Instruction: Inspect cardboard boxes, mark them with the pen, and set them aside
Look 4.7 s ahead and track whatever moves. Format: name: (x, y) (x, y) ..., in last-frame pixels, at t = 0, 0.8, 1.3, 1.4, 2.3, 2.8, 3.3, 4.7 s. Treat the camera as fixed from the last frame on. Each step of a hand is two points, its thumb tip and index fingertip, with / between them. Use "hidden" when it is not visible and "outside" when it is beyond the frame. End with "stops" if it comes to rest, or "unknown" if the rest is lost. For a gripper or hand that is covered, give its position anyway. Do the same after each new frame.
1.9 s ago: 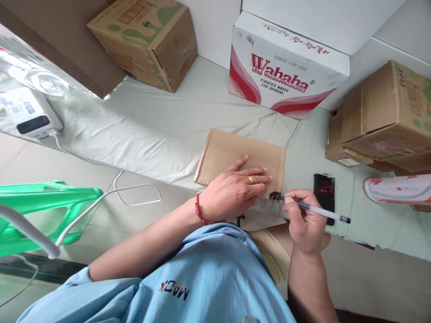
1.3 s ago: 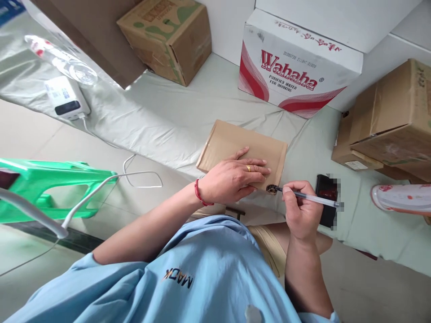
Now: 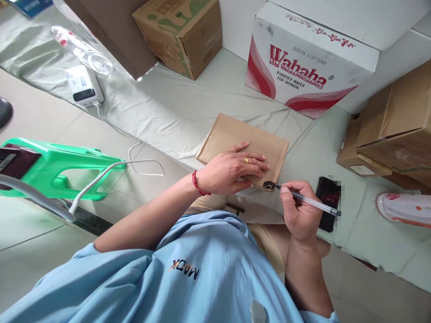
plain brown cardboard box: (243, 151) (243, 151) (243, 151) (243, 151) (230, 143) (240, 148) stops
black and clear pen: (307, 200) (319, 208) (292, 194) (282, 187) stops
black smartphone: (328, 203) (328, 203) (328, 203) (328, 203) (328, 203) (325, 202) (325, 202) (271, 185)
left hand: (253, 182)/(262, 181) (252, 182)/(263, 181) (254, 190)/(260, 180) (248, 183)/(254, 170) (196, 133)/(200, 140) (218, 156)/(215, 138) (229, 173)/(239, 164) (259, 179)/(273, 197)
right hand: (283, 187)/(282, 190) (294, 192)/(292, 193) (285, 193)/(286, 199) (291, 193)/(293, 192) (265, 185)/(263, 168) (311, 203)/(341, 212) (310, 201)/(332, 208) (253, 191)/(280, 185)

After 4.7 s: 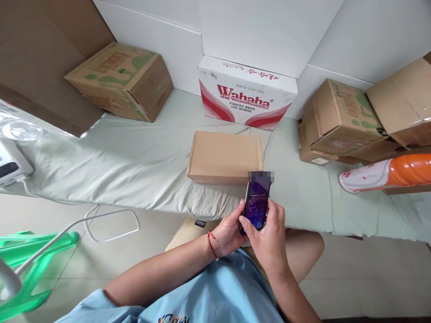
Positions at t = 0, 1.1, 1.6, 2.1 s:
black smartphone: (257, 203) (303, 193) (298, 202) (298, 202)
left hand: (244, 200)/(262, 211) (164, 171)/(178, 169) unknown
right hand: (242, 214)/(264, 198) (286, 185)/(293, 180) (266, 170)/(253, 164) unknown

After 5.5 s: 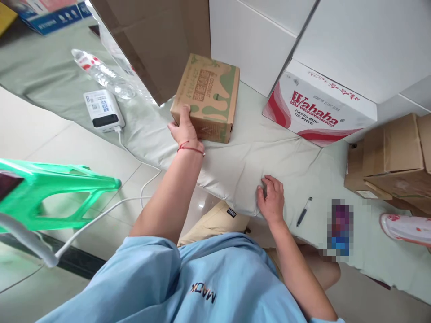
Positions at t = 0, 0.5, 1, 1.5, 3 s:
cardboard box with green print: hidden (232, 139) (260, 150) (267, 172) (323, 200)
right hand: (260, 187)/(259, 180) (285, 170)/(285, 160) (298, 151)/(283, 146) (318, 176)/(309, 167) (348, 220)/(330, 202)

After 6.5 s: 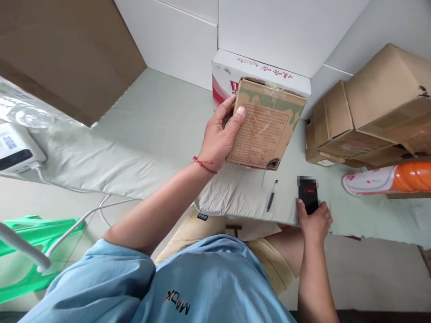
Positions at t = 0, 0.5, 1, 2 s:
black smartphone: (308, 197) (307, 200) (303, 197) (320, 201)
right hand: (301, 199)/(322, 200) (295, 202)/(314, 201) (279, 199)/(307, 192) (301, 199)/(325, 201)

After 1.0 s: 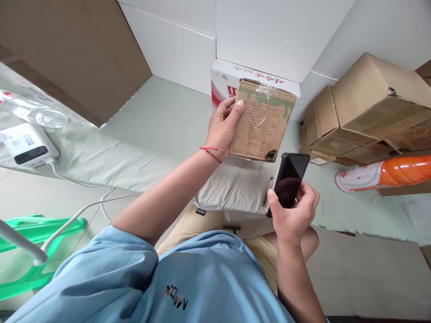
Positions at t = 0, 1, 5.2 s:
black smartphone: (288, 183) (308, 192) (273, 176)
cardboard box with green print: (260, 120) hidden (136, 78)
right hand: (269, 189)/(296, 183) (293, 192)/(316, 195) unknown

